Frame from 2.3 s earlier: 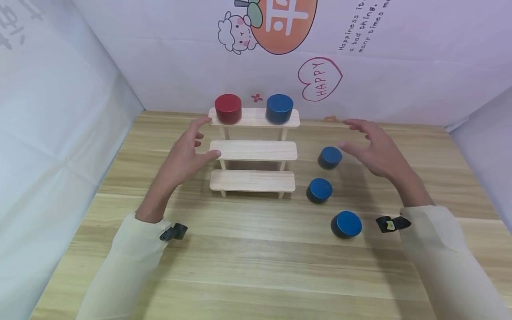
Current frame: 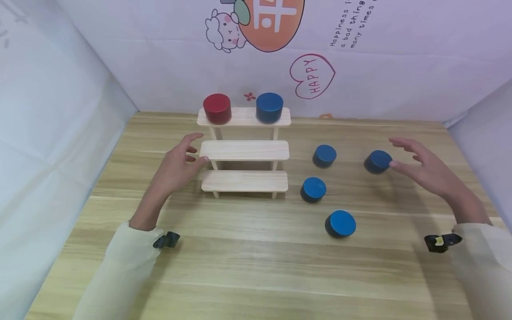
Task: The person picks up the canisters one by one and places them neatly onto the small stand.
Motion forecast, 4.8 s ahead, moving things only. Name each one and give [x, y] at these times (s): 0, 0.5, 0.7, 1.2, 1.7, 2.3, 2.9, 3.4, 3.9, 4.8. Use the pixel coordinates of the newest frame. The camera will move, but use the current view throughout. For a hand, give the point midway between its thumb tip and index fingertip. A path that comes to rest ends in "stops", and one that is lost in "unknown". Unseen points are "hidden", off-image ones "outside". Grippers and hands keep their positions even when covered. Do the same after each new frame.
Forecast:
right hand: [397, 149] [402, 152] [404, 153] [407, 157] [400, 156] [392, 157] [384, 156] [383, 157] [387, 156] [389, 155]

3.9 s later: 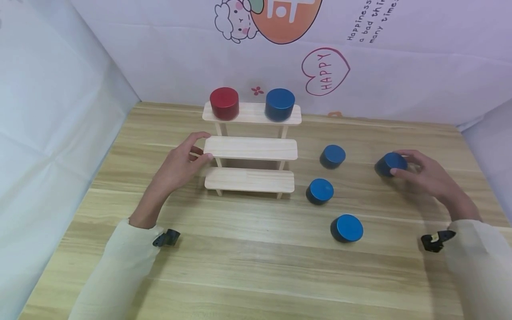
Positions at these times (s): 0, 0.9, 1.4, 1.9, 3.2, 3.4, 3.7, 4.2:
blue round canister: [392, 164] [394, 164] [392, 161] [389, 159] [376, 154] [374, 152] [371, 152] [359, 150]
right hand: [398, 159] [400, 158] [399, 155] [396, 153] [382, 148] [380, 148] [376, 147] [363, 144]

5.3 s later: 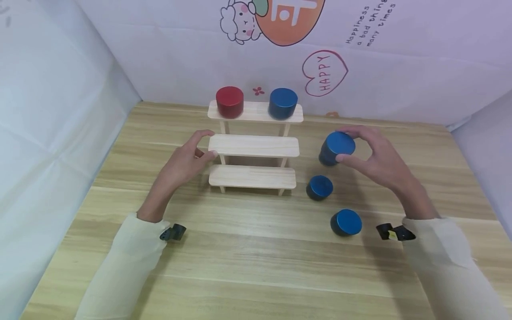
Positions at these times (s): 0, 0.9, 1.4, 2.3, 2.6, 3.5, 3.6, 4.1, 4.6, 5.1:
blue round canister: [338, 147] [320, 146] [308, 145] [280, 146] [270, 144] [255, 142] [254, 143] [250, 143] [241, 140] [232, 139]
right hand: [342, 143] [324, 141] [312, 140] [284, 141] [273, 140] [258, 138] [256, 139] [251, 139] [241, 136] [233, 136]

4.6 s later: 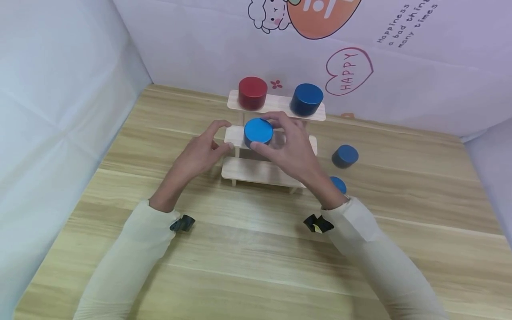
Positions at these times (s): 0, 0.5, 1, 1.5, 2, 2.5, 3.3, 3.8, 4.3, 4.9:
blue round canister: [258, 134] [249, 132] stops
right hand: [261, 130] [252, 129] [250, 129] [250, 129] [251, 128] [255, 130] [271, 136] [292, 139] [325, 144] [365, 153]

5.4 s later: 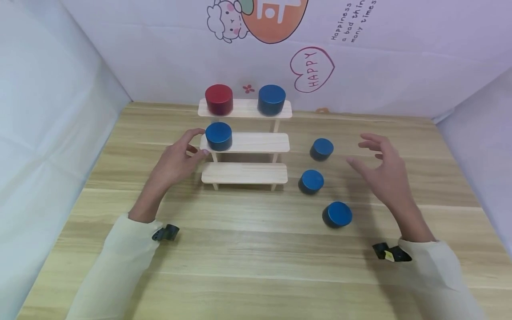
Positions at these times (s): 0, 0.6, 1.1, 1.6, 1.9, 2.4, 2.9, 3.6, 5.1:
right hand: [360, 146] [378, 151] [371, 153] [363, 148] [356, 146] [346, 144] [333, 144] [326, 145] [330, 142]

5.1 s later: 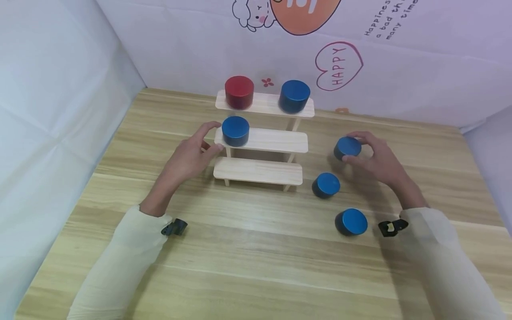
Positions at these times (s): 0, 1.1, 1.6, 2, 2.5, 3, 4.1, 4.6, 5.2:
blue round canister: [347, 149] [346, 145] [341, 141] [335, 141] [314, 137] [300, 136] [291, 136] stops
right hand: [350, 146] [349, 140] [344, 138] [338, 137] [317, 133] [304, 133] [295, 132] [296, 133] [307, 135]

